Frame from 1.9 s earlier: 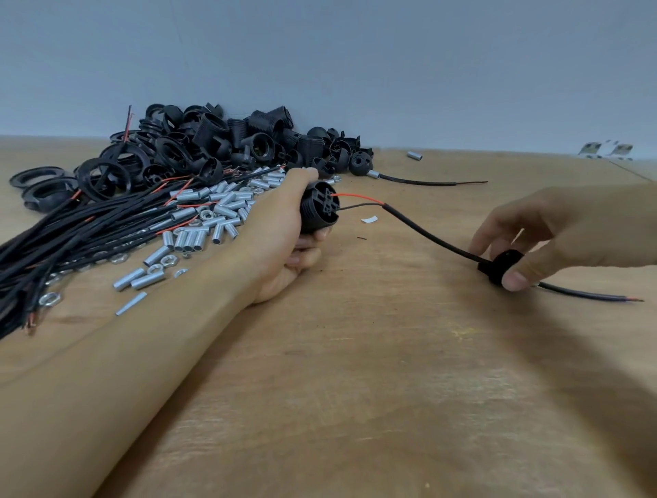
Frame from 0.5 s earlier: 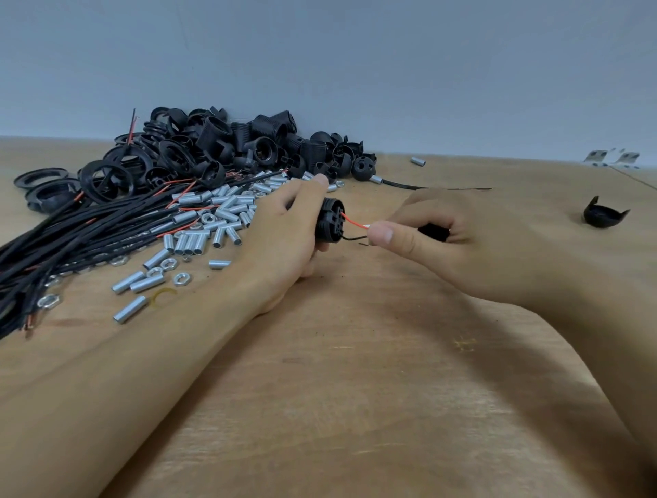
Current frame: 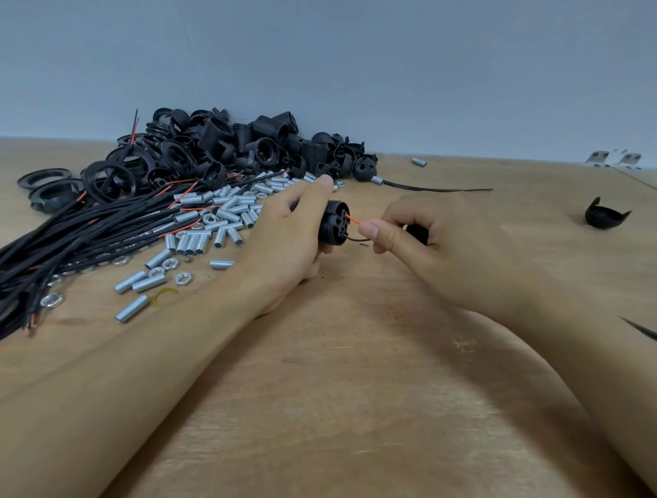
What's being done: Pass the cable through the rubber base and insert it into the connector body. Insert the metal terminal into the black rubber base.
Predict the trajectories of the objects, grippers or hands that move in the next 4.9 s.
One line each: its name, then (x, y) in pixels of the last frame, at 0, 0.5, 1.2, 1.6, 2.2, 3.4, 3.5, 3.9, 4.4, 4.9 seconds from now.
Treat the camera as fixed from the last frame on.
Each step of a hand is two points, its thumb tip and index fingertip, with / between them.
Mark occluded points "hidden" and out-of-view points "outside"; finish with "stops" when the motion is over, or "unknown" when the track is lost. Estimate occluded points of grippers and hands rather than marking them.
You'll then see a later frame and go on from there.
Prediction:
black cylindrical connector body: (332, 222) (340, 228) (344, 232) (348, 239) (347, 236) (335, 230) (336, 232) (396, 186) (484, 184) (491, 189)
black domed base with metal stem: (417, 234) (395, 234) (373, 238) (371, 245) (381, 236) (361, 233) (361, 236) (421, 199) (469, 198) (512, 198)
black two-wire cable: (358, 223) (641, 319) (609, 315) (600, 318) (635, 322) (530, 254) (531, 260) (579, 266) (623, 275) (616, 266)
silver threaded metal tube: (222, 264) (222, 264) (222, 264) (222, 264) (222, 264) (222, 264) (222, 264) (310, 247) stops
left hand: (329, 174)/(320, 218) (341, 178)/(328, 222) (344, 176)/(332, 223) (350, 176)/(339, 228) (350, 180)/(341, 231) (322, 173)/(342, 200) (320, 180)/(344, 199) (305, 186)/(302, 197) (189, 177)/(180, 174) (245, 195)/(240, 196)
right hand: (361, 218)/(382, 253) (366, 241)/(361, 237) (340, 267)/(343, 199) (339, 272)/(343, 169) (362, 254)/(350, 233) (344, 253)/(347, 206) (343, 254)/(348, 213) (400, 211)/(413, 190) (470, 205)/(495, 187) (396, 210)/(395, 193)

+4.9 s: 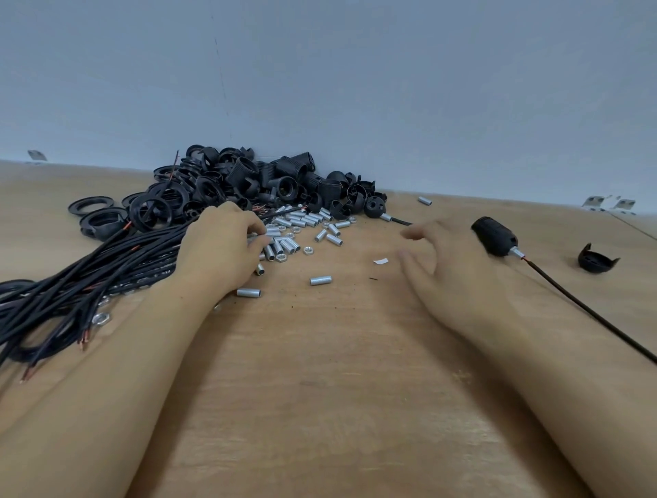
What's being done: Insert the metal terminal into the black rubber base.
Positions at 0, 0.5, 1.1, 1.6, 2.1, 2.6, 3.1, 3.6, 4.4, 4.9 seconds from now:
silver threaded metal tube: (321, 280) (315, 280) (337, 283) (364, 246) (360, 252) (357, 251) (370, 241) (373, 241) stops
small silver hex nut: hidden hidden hidden hidden (353, 251) (357, 252) (368, 242) (371, 242) stops
black domed base with prongs: hidden hidden hidden hidden hidden hidden hidden (245, 211) (244, 207) (256, 203)
left hand: (269, 229)/(263, 229) (260, 215)/(261, 213) (309, 248)/(319, 241) (352, 244)/(349, 234) (348, 249)/(355, 244) (350, 262)/(358, 239) (311, 253)/(340, 204) (326, 257)/(356, 221) (255, 214)/(246, 190) (257, 204)/(260, 186)
right hand: (403, 250)/(403, 234) (330, 293)/(313, 274) (340, 283)/(338, 280) (364, 258)/(366, 250) (373, 255)/(364, 249) (366, 253)/(358, 249) (378, 231)/(373, 248) (382, 232)/(374, 245) (381, 240)/(379, 242) (382, 238)/(379, 237)

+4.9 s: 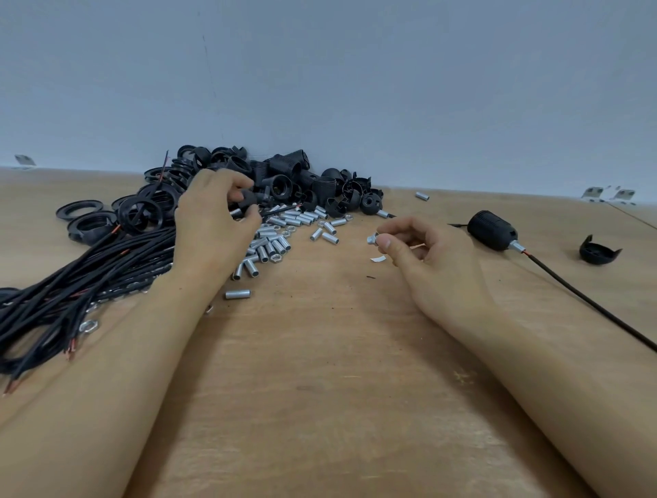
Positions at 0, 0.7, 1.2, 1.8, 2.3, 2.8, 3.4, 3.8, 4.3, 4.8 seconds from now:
silver threaded metal tube: (374, 240) (367, 237) (370, 249) (375, 248) (367, 243) (370, 246) (373, 249) (373, 255) stops
small silver hex nut: (372, 240) (363, 237) (366, 248) (369, 246) (365, 243) (366, 246) (368, 249) (369, 255) stops
black domed base with prongs: (247, 202) (349, 238) (352, 248) (353, 246) (350, 244) (354, 246) (355, 250) (356, 256) stops
left hand: (250, 204)/(251, 185) (338, 228)/(347, 220) (342, 243)/(351, 228) (348, 245)/(355, 225) (343, 240)/(350, 221) (346, 242)/(355, 224) (351, 252)/(357, 226) (353, 262)/(359, 233) (354, 272)/(362, 242) (178, 253)/(171, 232)
right hand: (378, 235)/(375, 234) (370, 237)/(365, 228) (371, 234)/(371, 251) (379, 222)/(378, 267) (372, 230)/(376, 261) (373, 228)/(379, 258) (375, 225)/(373, 272) (373, 230)/(394, 274) (368, 240)/(372, 273) (370, 236)/(371, 273)

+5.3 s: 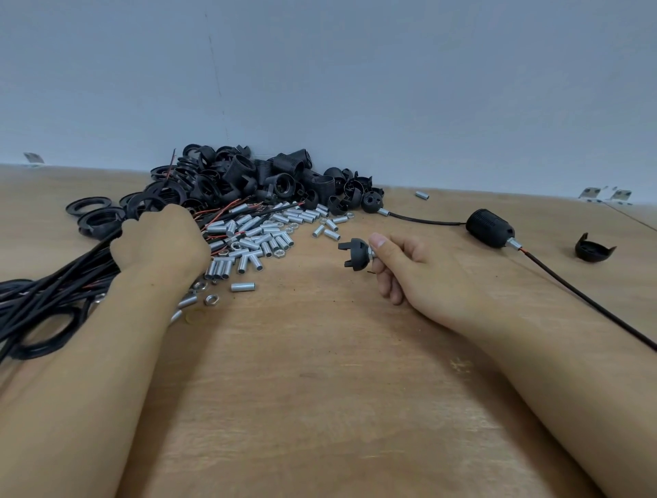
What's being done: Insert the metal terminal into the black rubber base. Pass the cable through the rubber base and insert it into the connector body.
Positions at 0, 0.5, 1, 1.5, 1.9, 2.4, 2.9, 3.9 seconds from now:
silver threaded metal tube: (373, 254) (377, 237) (505, 171) hidden hidden hidden (351, 247) (356, 243)
small silver hex nut: (371, 254) (376, 237) hidden hidden hidden hidden hidden hidden
black domed base with prongs: (357, 254) (363, 237) (508, 149) (415, 193) (366, 220) (351, 239) (335, 234) (347, 240)
black two-wire cable: (111, 239) (237, 178) (350, 210) (357, 221) (367, 257) (369, 267) (414, 203) (408, 257)
left hand: (179, 249)/(171, 241) (241, 170)/(241, 161) (342, 217)/(338, 202) (343, 234)/(342, 217) (367, 246)/(350, 237) (374, 241)/(366, 227) (353, 230)/(342, 221) (355, 259)/(356, 226)
right hand: (372, 231)/(373, 268) (379, 219)/(374, 254) (509, 159)/(491, 173) (435, 187)/(435, 211) (386, 219)/(375, 242) (360, 244)/(356, 243) (411, 206)/(401, 196) (372, 247)/(366, 250)

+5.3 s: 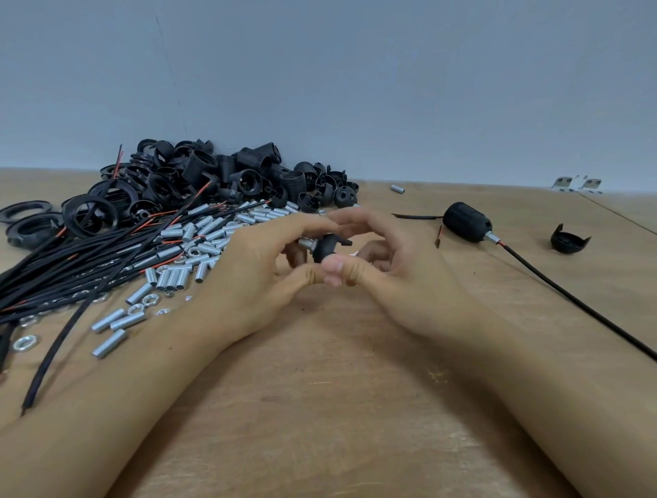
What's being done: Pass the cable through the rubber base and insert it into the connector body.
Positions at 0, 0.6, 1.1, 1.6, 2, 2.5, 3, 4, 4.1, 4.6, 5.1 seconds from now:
silver threaded metal tube: (306, 242) (311, 238) (361, 263) (379, 271) (385, 305) hidden hidden (520, 299) (524, 297) (542, 291) (510, 261)
small silver hex nut: (313, 245) (317, 243) (366, 265) (384, 270) (389, 301) hidden hidden (515, 295) (518, 293) (534, 290) hidden
black domed base with prongs: (326, 247) (332, 251) (374, 267) (396, 265) (400, 289) hidden hidden (501, 285) (504, 284) (516, 283) (491, 274)
black two-wire cable: (439, 233) (298, 228) (328, 245) (332, 277) (351, 321) (407, 239) (386, 275) (469, 274) (471, 273) (483, 279) (472, 282)
black cylindrical connector body: hidden hidden hidden hidden hidden hidden hidden hidden hidden (255, 158) (320, 250)
left hand: (342, 273)/(340, 223) (299, 221)/(292, 209) (269, 197)/(254, 191) (234, 195)/(238, 183) (335, 234)/(323, 243) (312, 239)/(307, 250) (298, 244)/(309, 238) (243, 178)/(247, 170) (235, 174)/(243, 176) (246, 158)/(268, 138) (330, 223)/(343, 235)
right hand: (323, 252)/(323, 220) (328, 260)/(332, 247) (335, 264)/(326, 270) (412, 227)/(422, 250) (402, 231)/(407, 144) (426, 183)/(414, 135) (347, 306)/(336, 237) (345, 240)/(334, 242) (348, 243)/(334, 240) (355, 218)/(354, 222) (349, 231)/(352, 237)

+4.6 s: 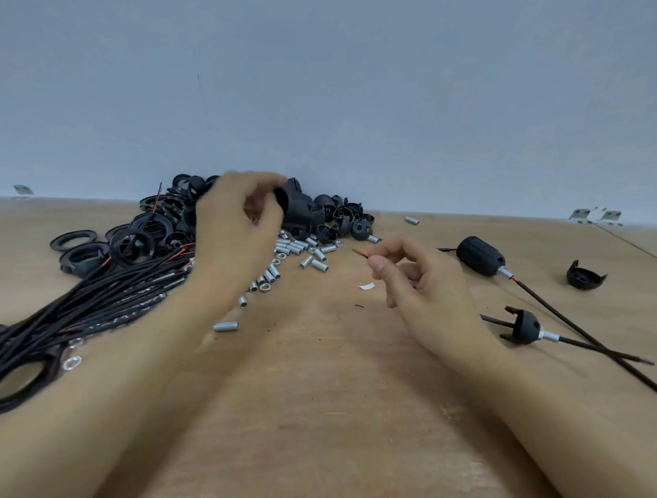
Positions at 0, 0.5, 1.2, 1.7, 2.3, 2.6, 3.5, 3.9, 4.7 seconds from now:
silver threaded metal tube: (550, 336) (519, 304) (514, 308) (520, 309) (523, 310) (535, 314) (535, 336) (546, 331) hidden
black domed base with prongs: (525, 327) (501, 315) (497, 319) (503, 322) (510, 324) (521, 327) (517, 339) (530, 339) (520, 328)
black two-wire cable: (493, 320) (483, 322) (391, 305) (396, 284) (495, 337) (498, 341) (379, 286) (497, 348) (486, 349)
black cylindrical connector body: (280, 200) (337, 286) (332, 294) (333, 301) (323, 300) (333, 299) (321, 292) (330, 295) (327, 292)
left hand: (272, 200)/(292, 183) (347, 262)/(359, 271) (352, 263)/(355, 268) (355, 274)/(354, 277) (345, 262)/(352, 275) (348, 266)/(346, 277) (333, 265)/(333, 276) (336, 266)/(332, 281) (325, 267)/(335, 271)
right hand: (371, 257)/(369, 262) (364, 268)/(367, 274) (363, 262)/(370, 273) (380, 246)/(379, 260) (364, 256)/(362, 271) (369, 253)/(363, 270) (345, 279)/(345, 294) (341, 291)/(344, 303) (336, 294)/(337, 302)

